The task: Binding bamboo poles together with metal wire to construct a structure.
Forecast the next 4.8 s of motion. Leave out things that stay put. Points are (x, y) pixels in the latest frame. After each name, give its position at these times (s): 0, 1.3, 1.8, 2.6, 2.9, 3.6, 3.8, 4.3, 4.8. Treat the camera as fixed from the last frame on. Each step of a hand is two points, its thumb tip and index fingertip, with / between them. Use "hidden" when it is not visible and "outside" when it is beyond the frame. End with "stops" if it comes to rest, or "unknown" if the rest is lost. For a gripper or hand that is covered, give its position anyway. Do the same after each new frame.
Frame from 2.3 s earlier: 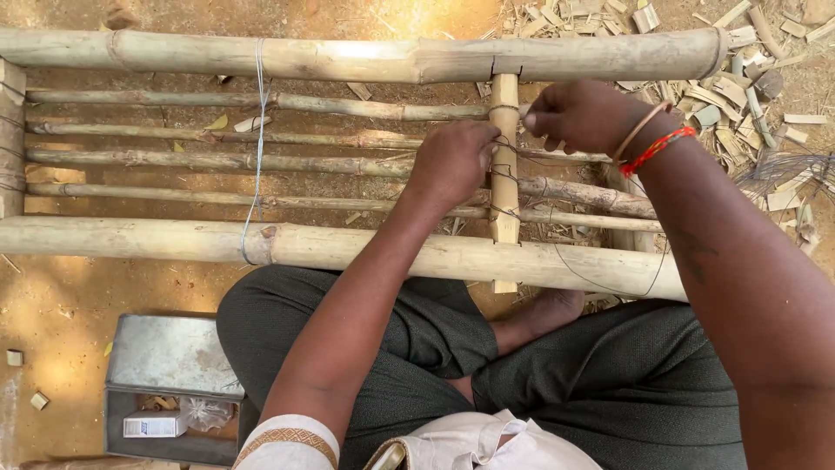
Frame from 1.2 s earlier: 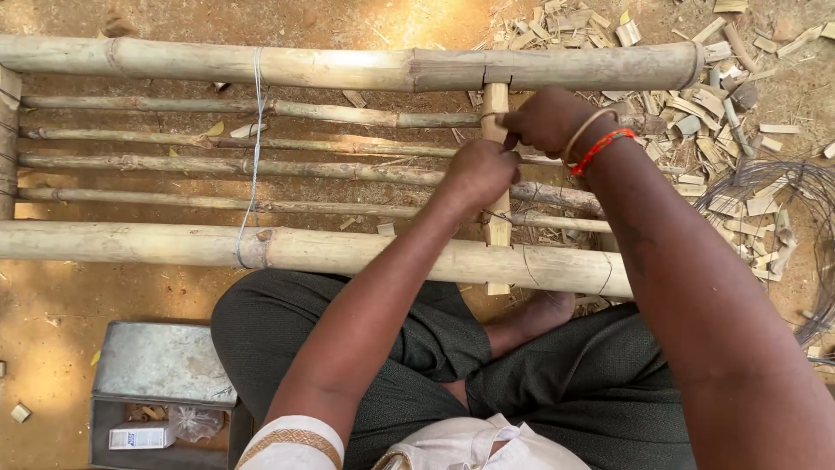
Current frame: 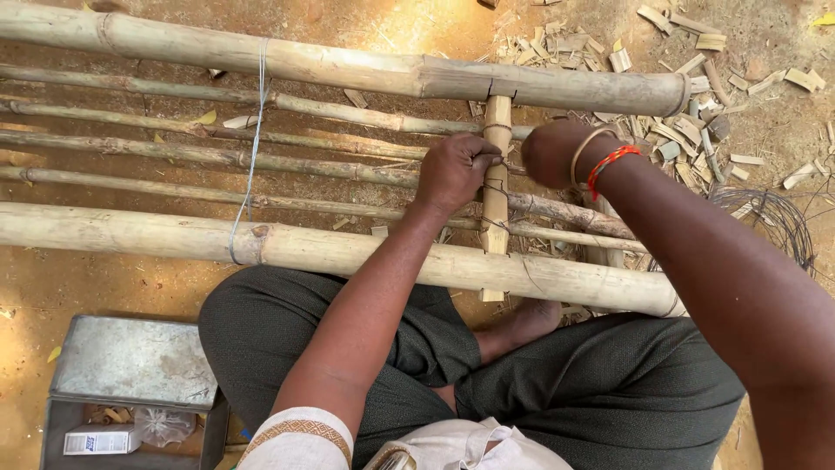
thin metal binding wire: (515, 164) (556, 199) (562, 211) (587, 258) (549, 271) (558, 260) (622, 255) (569, 123) (500, 7)
left hand: (497, 155)/(498, 154) (507, 150)/(487, 169) (519, 198)/(492, 207) (600, 240)/(600, 240) (495, 331)/(522, 336) (534, 296)/(551, 285) (591, 278)/(612, 268) (530, 124)/(541, 105) outside
right hand: (515, 159)/(525, 163) (606, 220)/(601, 222) (610, 208)/(609, 210) (605, 257)/(631, 231) (558, 236)/(544, 207) (816, 311)/(825, 322) (827, 335)/(827, 330) (601, 128)/(583, 105) (512, 19)/(509, 27)

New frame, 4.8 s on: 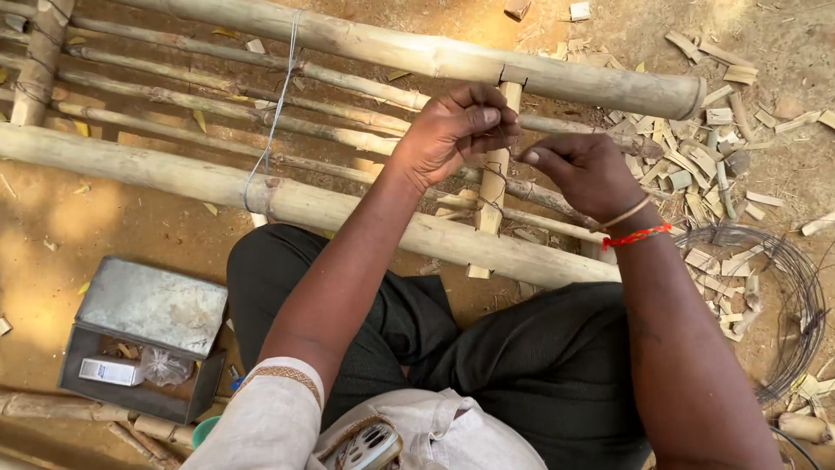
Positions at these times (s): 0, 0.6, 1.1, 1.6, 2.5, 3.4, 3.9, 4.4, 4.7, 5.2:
thin metal binding wire: (517, 151) (531, 160) (519, 151) (524, 158) (530, 147) (536, 154) (534, 158) (527, 134) (525, 141) (524, 142)
left hand: (492, 110)/(502, 105) (472, 104)/(466, 126) (482, 119)/(477, 131) (480, 115)/(476, 124) (462, 70)/(465, 62) (489, 119)/(493, 125) (490, 121)/(493, 126) (495, 118)/(492, 134) (491, 120)/(488, 131) (501, 102)/(503, 110)
right hand: (527, 160)/(525, 161) (590, 185)/(587, 183) (528, 162)/(528, 162) (537, 161)/(537, 165) (550, 168)/(551, 171) (553, 150)/(558, 156) (559, 165)/(546, 169) (540, 144)/(533, 150) (528, 146)/(537, 150) (530, 147)/(530, 144)

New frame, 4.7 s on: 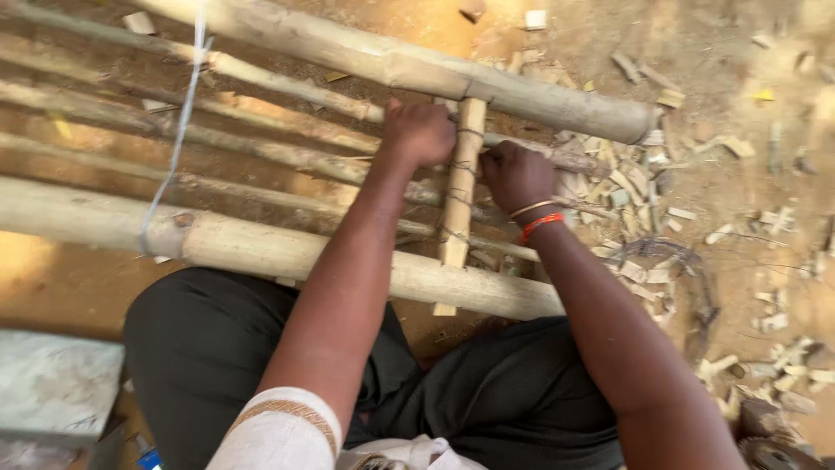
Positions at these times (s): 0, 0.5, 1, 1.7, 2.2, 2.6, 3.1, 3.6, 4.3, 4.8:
thin metal binding wire: (478, 151) (478, 153) (514, 161) (558, 191) (545, 170) (538, 202) (552, 137) (500, 69) (506, 135) (505, 110)
left hand: (444, 126)/(439, 136) (454, 106)/(454, 113) (458, 93)/(450, 95) (460, 86)/(449, 88) (460, 86)/(451, 90) (458, 80)/(454, 78) (479, 83)/(491, 93) (495, 93)/(500, 88) (497, 130)/(506, 132) (498, 123)/(497, 112)
right hand: (481, 156)/(488, 160) (488, 164)/(484, 156) (531, 173)/(555, 179) (574, 198)/(587, 200) (571, 180)/(573, 182) (551, 221)/(551, 220) (585, 149)/(579, 157) (525, 80)/(521, 73) (499, 122)/(511, 127) (506, 103)/(507, 146)

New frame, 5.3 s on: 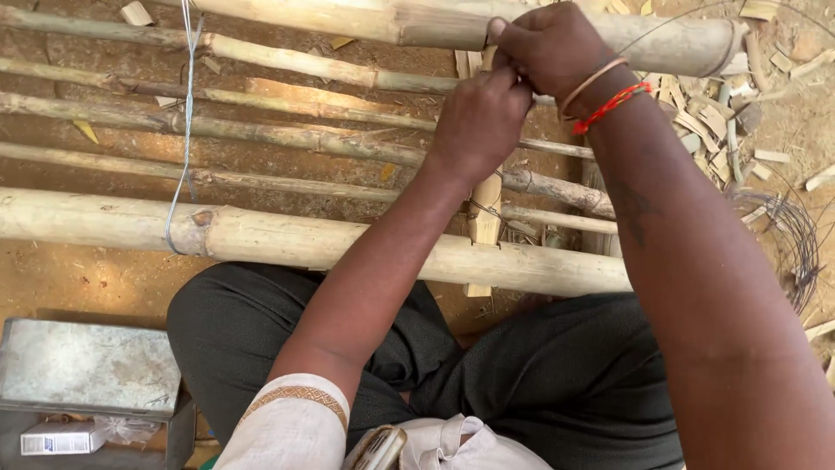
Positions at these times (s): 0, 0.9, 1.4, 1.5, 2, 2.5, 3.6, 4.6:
thin metal binding wire: (620, 47) (544, 90) (517, 93) (519, 88) (512, 67) (515, 95) (692, 94) (828, 277)
left hand: (530, 102)/(518, 103) (509, 80)/(522, 69) (506, 70)/(507, 54) (506, 65)/(502, 50) (507, 85)/(499, 70) (508, 82)/(505, 75) (490, 73)/(494, 68) (505, 78)/(515, 71)
right hand: (508, 18)/(513, 58) (559, 20)/(534, 74) (519, 92)/(525, 111) (523, 93)/(525, 111) (499, 46)/(517, 73) (505, 103)/(525, 109) (506, 131)/(513, 130) (794, 180)/(756, 186)

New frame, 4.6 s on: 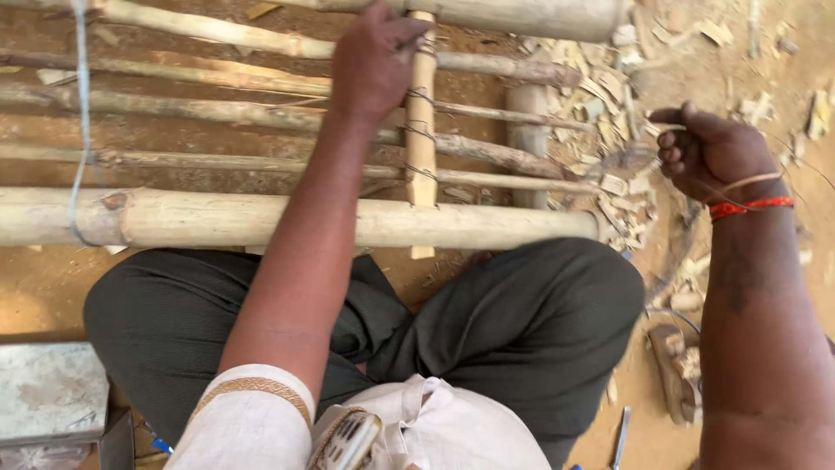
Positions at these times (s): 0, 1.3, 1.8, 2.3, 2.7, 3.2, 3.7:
coil of dark metal wire: (646, 222) (756, 238) (626, 356) outside outside outside hidden
left hand: (421, 38)/(429, 31) (293, 408)/(232, 402) (312, 398)/(242, 397) outside outside outside (315, 342)/(243, 317)
right hand: (686, 109)/(657, 119) (672, 240)/(682, 232) unknown

